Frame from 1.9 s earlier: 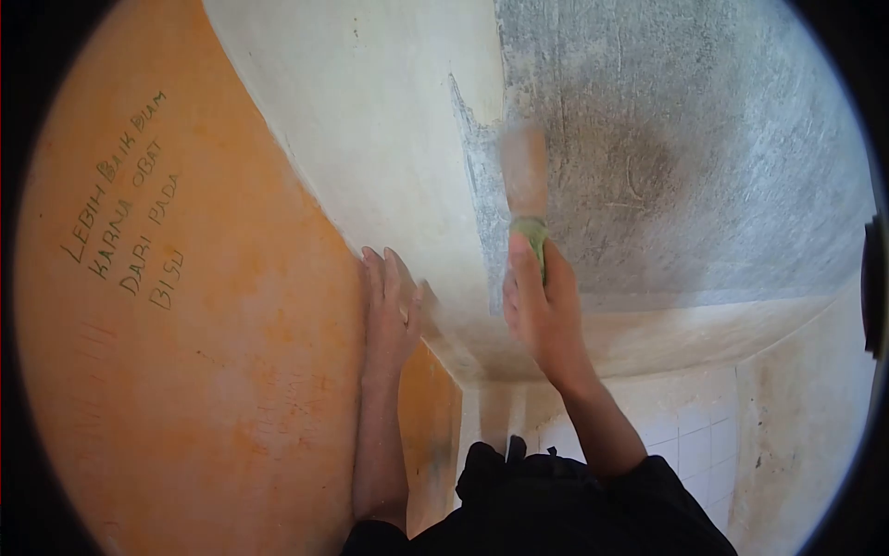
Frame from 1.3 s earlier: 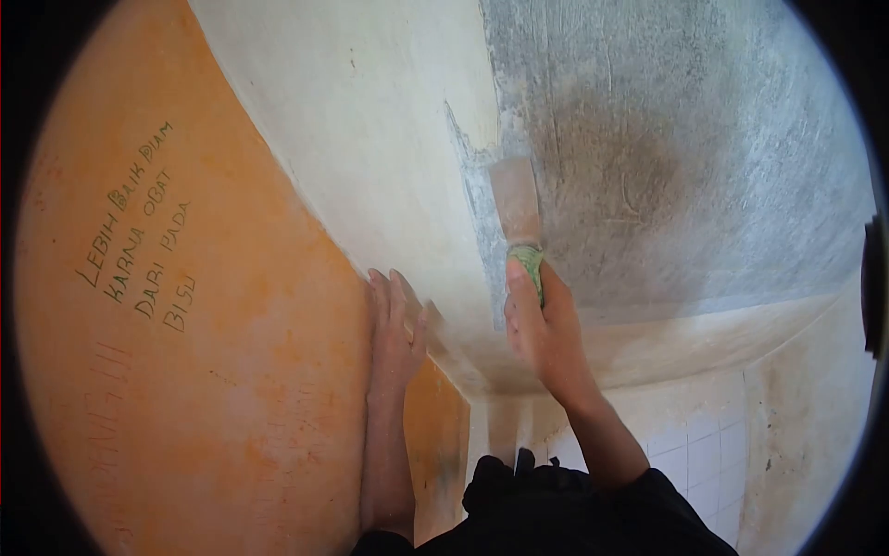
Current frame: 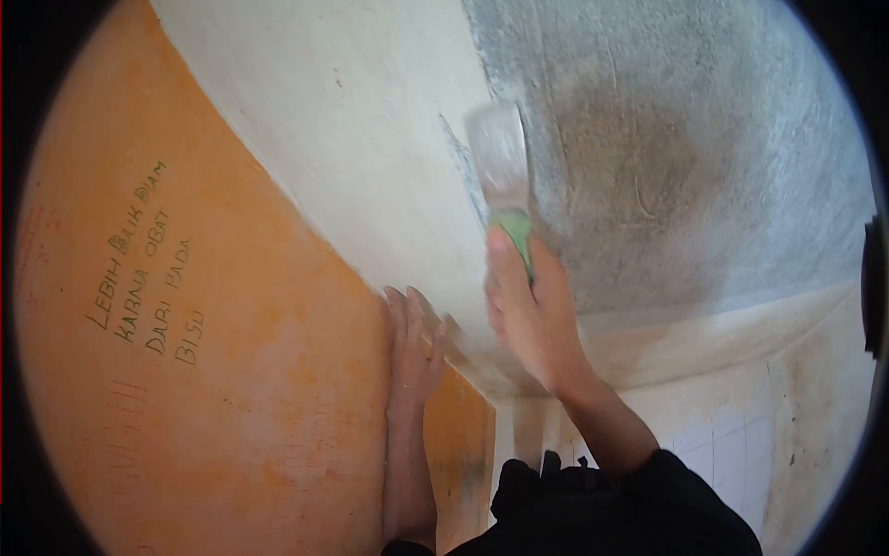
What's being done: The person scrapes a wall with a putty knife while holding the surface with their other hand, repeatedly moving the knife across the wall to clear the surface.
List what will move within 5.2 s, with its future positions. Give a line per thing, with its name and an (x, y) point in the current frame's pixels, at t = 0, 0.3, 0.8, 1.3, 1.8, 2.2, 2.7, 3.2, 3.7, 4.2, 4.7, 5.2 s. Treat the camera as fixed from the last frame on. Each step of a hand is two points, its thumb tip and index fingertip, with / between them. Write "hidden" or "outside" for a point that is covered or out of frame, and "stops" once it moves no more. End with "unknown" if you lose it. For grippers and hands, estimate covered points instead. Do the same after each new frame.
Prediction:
green-handled putty knife: (506, 196) (520, 232) (559, 222) (532, 234) (522, 237) (528, 250) (506, 242) (496, 206) (490, 241) (483, 252) (504, 256) (534, 238)
right hand: (498, 251)/(484, 267) (510, 278)/(496, 293) (581, 225)/(529, 266) (565, 250)/(525, 307) (556, 249)/(523, 312) (550, 247)/(517, 306) (536, 259)/(496, 314) (529, 228)/(489, 287) (516, 260)/(477, 313) (509, 260)/(468, 314) (527, 254)/(485, 311) (560, 242)/(533, 306)

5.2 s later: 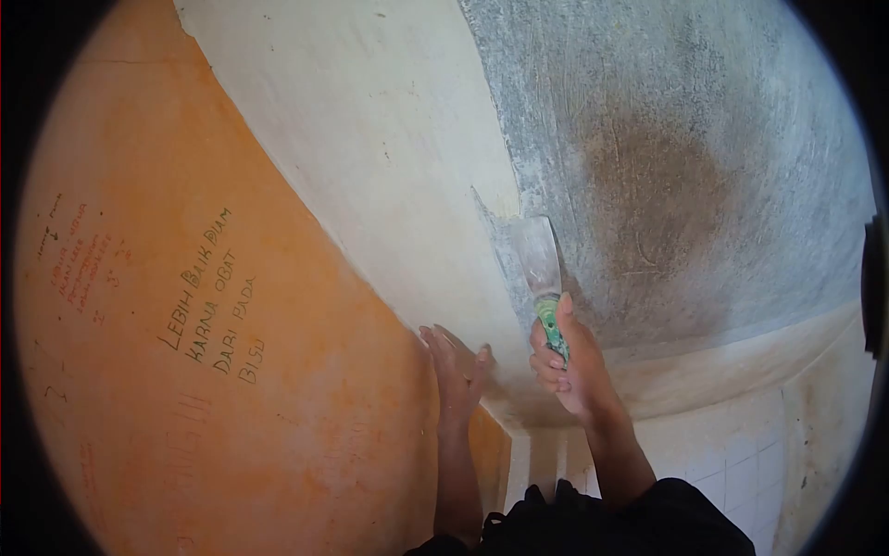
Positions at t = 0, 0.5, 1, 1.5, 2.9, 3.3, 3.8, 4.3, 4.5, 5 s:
green-handled putty knife: (546, 289) (537, 273) (544, 281) (537, 262) (529, 282) (538, 286) (527, 276) (516, 306) (512, 295) (500, 293)
left hand: (485, 354)/(439, 327) (511, 342)/(435, 332) stops
right hand: (567, 293)/(544, 346) (568, 286)/(542, 340) (571, 290)/(544, 342) (563, 272)/(544, 329) (556, 291)/(533, 346) (562, 293)/(538, 349) (557, 286)/(529, 340) (539, 307)/(503, 352) (537, 300)/(502, 345) (528, 302)/(497, 351)

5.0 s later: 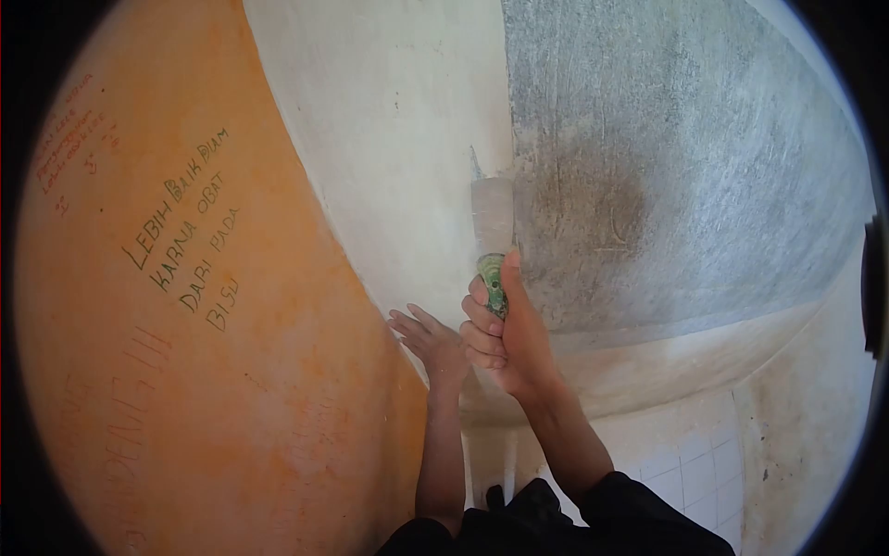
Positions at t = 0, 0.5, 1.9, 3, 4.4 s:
green-handled putty knife: (493, 250) (503, 243) (497, 202) (500, 230) (491, 242)
right hand: (519, 261)/(488, 309) (528, 250)/(497, 297) (528, 221)/(491, 271) (535, 234)/(501, 286) (510, 251)/(473, 294)

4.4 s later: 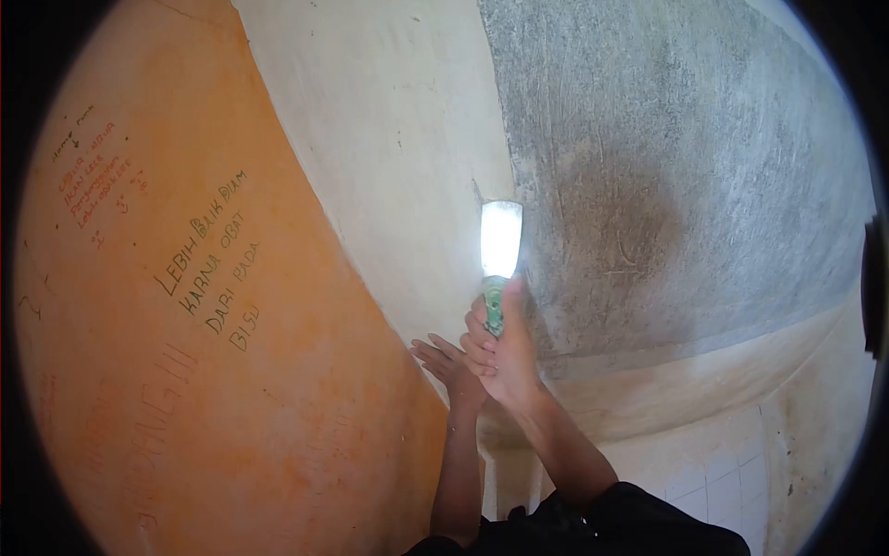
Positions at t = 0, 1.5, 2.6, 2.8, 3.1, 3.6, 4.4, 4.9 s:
green-handled putty knife: (497, 271) (498, 275) (542, 264) (541, 263) (545, 272) (523, 250) (531, 264) (521, 270)
right hand: (517, 279)/(481, 321) (521, 286)/(483, 327) (565, 270)/(536, 310) (562, 264)/(534, 305) (568, 272)/(538, 312) (542, 261)/(522, 295) (551, 268)/(527, 305) (535, 275)/(501, 295)

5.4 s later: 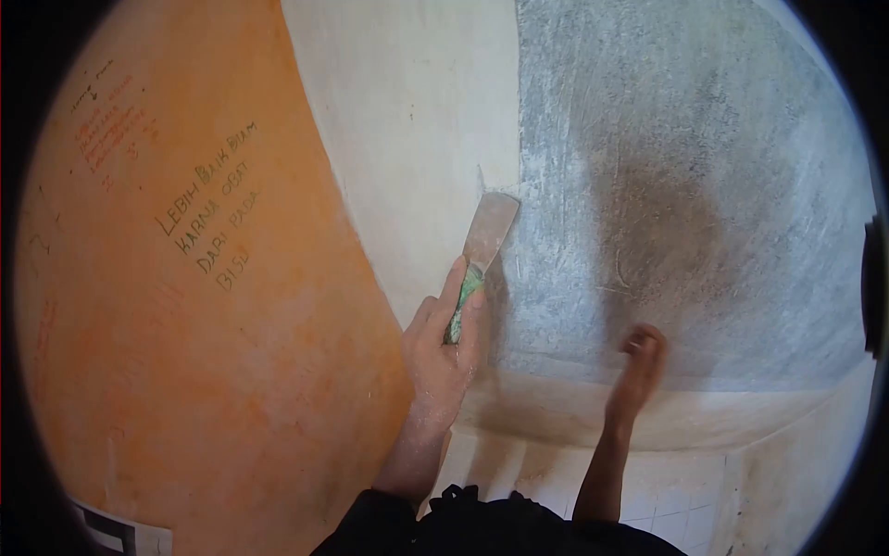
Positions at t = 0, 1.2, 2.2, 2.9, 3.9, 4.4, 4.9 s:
green-handled putty knife: (476, 264) (492, 257) (488, 210) (488, 250) (490, 257) (492, 219) (490, 262)
left hand: (471, 302)/(456, 268) (489, 282)/(476, 249) (487, 254)/(468, 224) (491, 288)/(472, 260) (488, 288)/(469, 261) (493, 266)/(471, 237) (487, 289)/(467, 264)

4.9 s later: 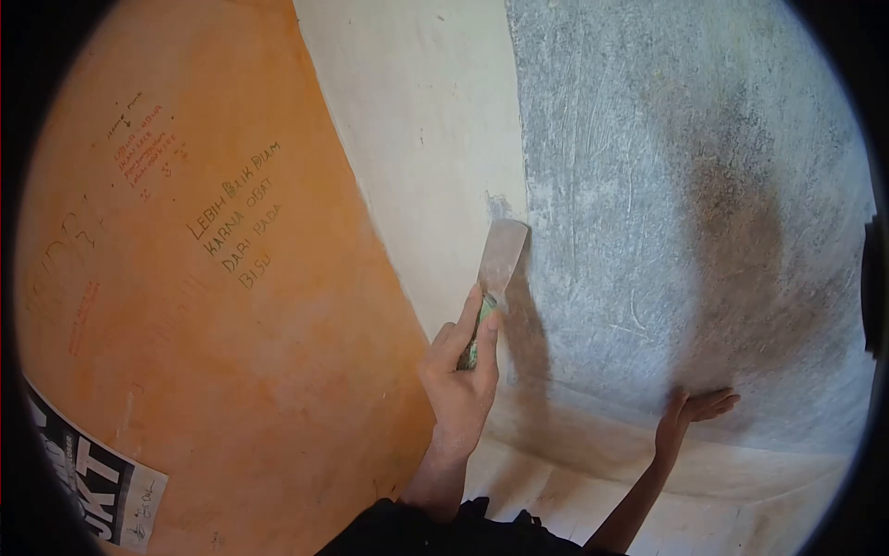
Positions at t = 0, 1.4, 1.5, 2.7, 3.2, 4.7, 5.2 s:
green-handled putty knife: (492, 289) (506, 282) (502, 290) (518, 311) (514, 298) (509, 310) (514, 288)
left hand: (484, 316)/(469, 288) (504, 316)/(490, 283) (502, 324)/(487, 291) (524, 327)/(502, 302) (517, 324)/(498, 294) (506, 327)/(488, 301) (510, 308)/(492, 279)

